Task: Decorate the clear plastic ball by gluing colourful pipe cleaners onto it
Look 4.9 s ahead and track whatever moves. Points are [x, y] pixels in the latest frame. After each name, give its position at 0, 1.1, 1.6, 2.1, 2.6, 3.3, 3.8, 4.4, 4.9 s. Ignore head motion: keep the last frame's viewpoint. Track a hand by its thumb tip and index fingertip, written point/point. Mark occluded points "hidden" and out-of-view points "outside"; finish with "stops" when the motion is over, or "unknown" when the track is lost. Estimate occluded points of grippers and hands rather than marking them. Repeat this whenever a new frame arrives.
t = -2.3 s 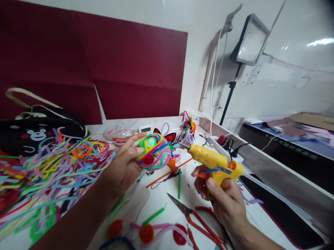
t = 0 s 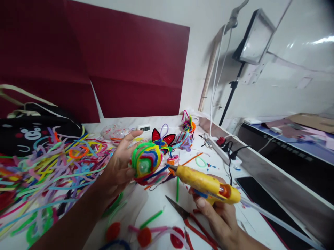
plastic ball decorated with colourful pipe cleaners: [149, 163] [148, 163] [147, 163] [147, 163] [147, 163] [139, 155] stops
yellow hot glue gun: [206, 185] [206, 184] [207, 184] [207, 185] [207, 185] [200, 165] [178, 185] [162, 180] [166, 170]
left hand: [141, 171]/[139, 133] [138, 174]/[138, 131] [139, 173]/[138, 130] [139, 173]/[138, 129] [138, 173]/[137, 130] [128, 167]/[130, 127] [128, 165]/[130, 127] [124, 168]/[128, 125] [124, 168]/[127, 125]
right hand: [199, 201]/[198, 185] [199, 198]/[198, 187] [199, 199]/[196, 188] [201, 200]/[199, 185] [200, 199]/[199, 182] [203, 176]/[200, 187] [179, 196]/[186, 198] [164, 188]/[170, 188] [170, 175]/[172, 172]

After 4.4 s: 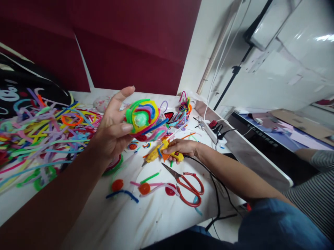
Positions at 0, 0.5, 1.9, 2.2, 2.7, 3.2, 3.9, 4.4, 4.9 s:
plastic ball decorated with colourful pipe cleaners: [145, 120] [145, 119] [150, 126] [149, 125] [145, 124] [152, 127] [155, 129] stops
yellow hot glue gun: [159, 150] [162, 143] [153, 149] stops
left hand: [135, 126]/[134, 89] [135, 126]/[133, 88] [141, 131]/[139, 95] [138, 131]/[137, 92] [136, 130]/[133, 87] [147, 130]/[142, 96] [155, 135]/[146, 102] [157, 138]/[147, 102] [158, 138]/[147, 102]
right hand: [161, 156]/[165, 157] [166, 147]/[167, 145] [166, 132]/[165, 127] [165, 130]/[163, 129] [163, 127]/[160, 128] [168, 131]/[168, 131] [170, 131]/[168, 130] [170, 132]/[170, 132] [170, 132]/[171, 132]

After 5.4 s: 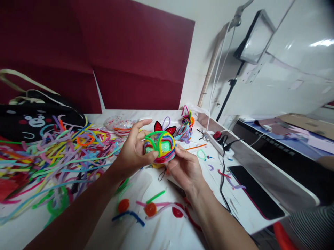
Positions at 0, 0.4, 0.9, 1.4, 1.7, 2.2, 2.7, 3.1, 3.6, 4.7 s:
left hand: [162, 156]/[151, 122] [162, 156]/[150, 121] [161, 157]/[151, 123] [162, 154]/[152, 124] [160, 154]/[152, 124] [160, 156]/[151, 124] [158, 155]/[150, 122] [155, 159]/[151, 121] stops

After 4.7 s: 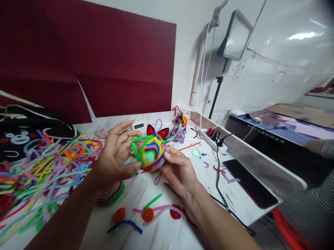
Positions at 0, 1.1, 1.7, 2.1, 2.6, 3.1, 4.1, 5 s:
plastic ball decorated with colourful pipe cleaners: [150, 153] [149, 153] [149, 154] [150, 155] [149, 154] [149, 154] [152, 153] [156, 148]
left hand: [144, 165]/[132, 124] [144, 164]/[134, 123] [147, 166]/[136, 123] [146, 166]/[136, 123] [145, 167]/[135, 122] [146, 167]/[136, 123] [147, 162]/[138, 125] [152, 153]/[147, 134]
right hand: [164, 154]/[163, 153] [164, 154]/[160, 150] [165, 155]/[163, 153] [165, 155]/[165, 154] [164, 155]/[162, 153] [165, 154]/[162, 153] [166, 154]/[167, 151] [169, 149]/[171, 147]

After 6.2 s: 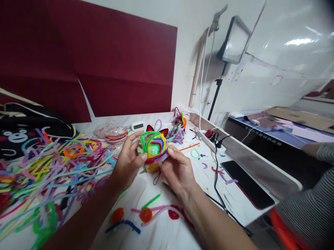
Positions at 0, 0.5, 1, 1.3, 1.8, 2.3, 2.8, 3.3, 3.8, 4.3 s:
left hand: [151, 153]/[144, 133] [148, 153]/[142, 132] [145, 149]/[142, 133] [141, 145]/[146, 139] [153, 152]/[140, 134] [150, 152]/[143, 135] [147, 151]/[146, 137] [150, 154]/[148, 143] [153, 154]/[149, 141] [152, 157]/[144, 134]
right hand: [167, 150]/[167, 151] [166, 150]/[165, 148] [164, 153]/[163, 144] [166, 154]/[163, 141] [153, 158]/[166, 138] [155, 157]/[167, 139] [155, 157]/[166, 139] stops

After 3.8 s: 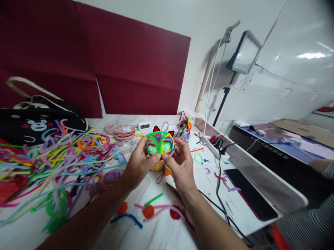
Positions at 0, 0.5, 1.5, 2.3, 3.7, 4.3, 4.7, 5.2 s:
plastic ball decorated with colourful pipe cleaners: [160, 146] [159, 144] [151, 168] [155, 177] [157, 166] [148, 167] [152, 170] [152, 174]
yellow hot glue gun: [158, 166] [158, 166] [158, 166] [158, 166] [158, 166] [158, 166] [158, 166] [172, 168]
left hand: [162, 152]/[159, 140] [161, 155]/[155, 133] [150, 181]/[146, 155] [151, 189]/[153, 161] [156, 176]/[149, 158] [143, 175]/[147, 152] [147, 176]/[151, 157] [146, 182]/[151, 160]
right hand: [163, 154]/[172, 141] [164, 156]/[172, 140] [171, 148]/[159, 154] [163, 170]/[159, 167] [167, 160]/[167, 157] [186, 160]/[183, 155] [197, 195]/[194, 196] [184, 181]/[181, 177]

